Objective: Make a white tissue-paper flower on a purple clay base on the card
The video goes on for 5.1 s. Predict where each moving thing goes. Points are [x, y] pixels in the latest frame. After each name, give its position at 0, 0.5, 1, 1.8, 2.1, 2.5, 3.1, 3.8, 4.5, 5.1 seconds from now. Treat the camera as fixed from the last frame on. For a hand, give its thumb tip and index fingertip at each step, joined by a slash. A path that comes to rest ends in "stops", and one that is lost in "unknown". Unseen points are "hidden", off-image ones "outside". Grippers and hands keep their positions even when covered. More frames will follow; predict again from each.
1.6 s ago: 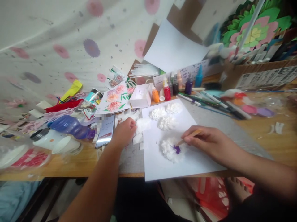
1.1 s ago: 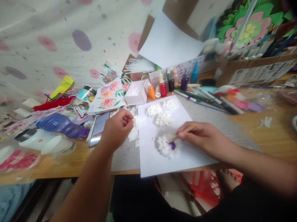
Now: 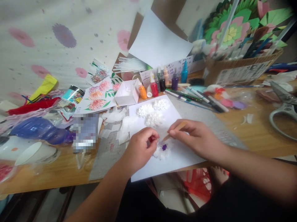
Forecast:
wooden stick: [174, 131] [169, 133] [171, 130] [190, 108] [197, 107] [197, 113] [177, 125] [167, 137] [163, 133] [167, 130]
white tissue square: [159, 142] [159, 143] [159, 140] [156, 131] [161, 129] [169, 126] [162, 139] [158, 142] stops
left hand: [155, 141]/[158, 141] [156, 142]/[158, 143] [158, 154]/[161, 151] [158, 133]/[160, 130] [171, 129]/[172, 126] [168, 127]/[168, 129] [160, 139]/[157, 141] [152, 144]/[153, 145] [155, 148]/[157, 148] [154, 148]/[162, 148]
right hand: [170, 132]/[173, 140] [167, 135]/[168, 141] [167, 130]/[169, 137] [185, 107]/[188, 114] [190, 107]/[195, 115] [193, 111]/[194, 117] [173, 122]/[174, 129] [165, 137]/[168, 144] [161, 130]/[164, 136] [163, 129]/[166, 135]

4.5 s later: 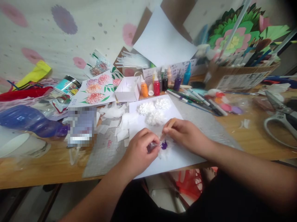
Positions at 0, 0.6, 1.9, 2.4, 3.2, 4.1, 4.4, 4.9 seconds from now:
wooden stick: [166, 131] [170, 128] [186, 125] [179, 133] [177, 135] [174, 131] [170, 132] [170, 132]
white tissue square: hidden hidden [130, 117] [155, 137] [161, 139] [159, 143] hidden hidden
left hand: [156, 147]/[158, 147] [154, 146]/[163, 146] [129, 115]/[125, 115] [152, 138]/[149, 139] [160, 143]/[154, 146] [156, 143]/[155, 145] [126, 125]/[125, 126] [130, 120]/[130, 114]
right hand: [164, 128]/[167, 135] [166, 127]/[169, 133] [183, 123]/[183, 132] [174, 132]/[176, 140] [171, 138]/[173, 145] [169, 132]/[173, 140] [166, 132]/[169, 139] [167, 132]/[170, 139]

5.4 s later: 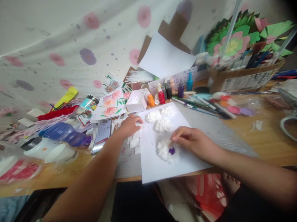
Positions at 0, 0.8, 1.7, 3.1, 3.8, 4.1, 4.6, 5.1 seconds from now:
wooden stick: [176, 138] [176, 138] [177, 136] [179, 137] [179, 132] [178, 136] [178, 133] [184, 133]
white tissue square: hidden [141, 127] [143, 123] [169, 146] [168, 148] [168, 148] hidden hidden
left hand: [139, 127]/[141, 124] [138, 126]/[139, 124] [138, 122]/[140, 123] [166, 147]/[166, 146] [167, 149]/[166, 147] [165, 145]/[166, 147] [137, 127]/[138, 124] [142, 125]/[144, 125]
right hand: [172, 138]/[176, 144] [172, 138]/[175, 145] [173, 135]/[178, 142] [175, 138]/[177, 145] [174, 132]/[175, 138] [173, 137]/[176, 142] [173, 130]/[176, 137] [179, 131]/[181, 138]

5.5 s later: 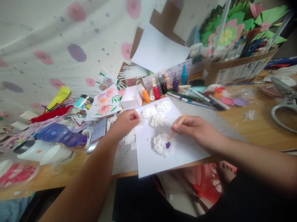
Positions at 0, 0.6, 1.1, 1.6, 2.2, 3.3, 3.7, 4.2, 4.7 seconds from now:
wooden stick: [176, 128] [173, 131] [177, 126] [173, 133] [175, 132] [171, 129] [182, 123] [184, 125] [178, 131]
white tissue square: [140, 123] [163, 141] [167, 141] [166, 142] [163, 143] [163, 141] hidden hidden hidden
white tissue square: hidden hidden hidden hidden hidden hidden hidden [136, 127] [146, 130]
left hand: [141, 121]/[139, 121] [159, 141]/[158, 136] [166, 139]/[165, 136] [165, 138]/[164, 137] [162, 144]/[163, 140] [163, 142]/[162, 139] [132, 130]/[133, 128] [132, 132]/[133, 128] [142, 128]/[140, 130]
right hand: [172, 126]/[177, 133] [168, 132]/[171, 136] [172, 124]/[176, 130] [169, 137]/[171, 142] [169, 130]/[173, 136] [164, 131]/[169, 134] [178, 120]/[180, 126] [180, 123]/[183, 130] [172, 131]/[177, 138]

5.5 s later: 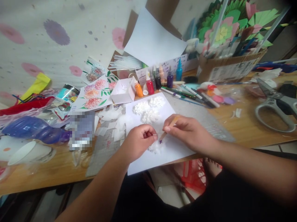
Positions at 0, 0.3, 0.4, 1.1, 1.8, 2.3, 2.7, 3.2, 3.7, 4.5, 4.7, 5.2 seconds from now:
wooden stick: [169, 128] [171, 125] [168, 127] [163, 128] [163, 127] [162, 126] [167, 123] [167, 128] [167, 127] stops
white tissue square: hidden hidden hidden hidden hidden [130, 126] [134, 123] [153, 139] hidden hidden hidden hidden
white tissue square: hidden hidden hidden hidden hidden hidden hidden hidden hidden [123, 121] [130, 123] [156, 143]
left hand: [157, 137]/[155, 139] [157, 138]/[156, 140] [157, 138]/[156, 140] [155, 143]/[155, 139] [138, 132]/[139, 132] [130, 124]/[131, 125] [131, 122]/[130, 125] [152, 136]/[151, 138] [115, 122]/[117, 121] [122, 118]/[124, 120] [127, 121]/[127, 124] [151, 142]/[152, 141]
right hand: [164, 128]/[169, 136] [165, 124]/[168, 130] [163, 127]/[168, 134] [158, 128]/[161, 133] [158, 127]/[162, 134] [156, 126]/[162, 133] [162, 121]/[165, 128] [162, 127]/[167, 133] [162, 124]/[168, 132] [163, 123]/[166, 131] [163, 123]/[166, 130] [161, 129]/[164, 134]

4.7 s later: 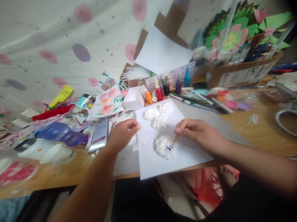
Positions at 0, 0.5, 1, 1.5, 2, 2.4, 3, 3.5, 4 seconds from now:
wooden stick: [180, 131] [178, 130] [178, 129] [177, 132] [171, 134] [181, 129] [184, 131] [177, 137] [178, 143]
white tissue square: [142, 128] [168, 148] [171, 145] [170, 144] [164, 143] hidden hidden hidden hidden
white tissue square: hidden hidden hidden hidden hidden hidden [130, 126] [155, 141] [162, 144]
left hand: [139, 126]/[138, 129] [163, 147]/[164, 146] [170, 144]/[169, 147] [169, 142]/[167, 146] [159, 138]/[160, 139] [125, 132]/[127, 128] [125, 129]/[126, 127] [148, 141]/[146, 141] [157, 145]/[155, 144]
right hand: [175, 129]/[177, 136] [172, 134]/[176, 139] [173, 128]/[176, 134] [173, 134]/[176, 141] [168, 137]/[173, 142] [176, 125]/[180, 134] [177, 129]/[184, 138] [173, 139]/[176, 145] [172, 147]/[174, 151]

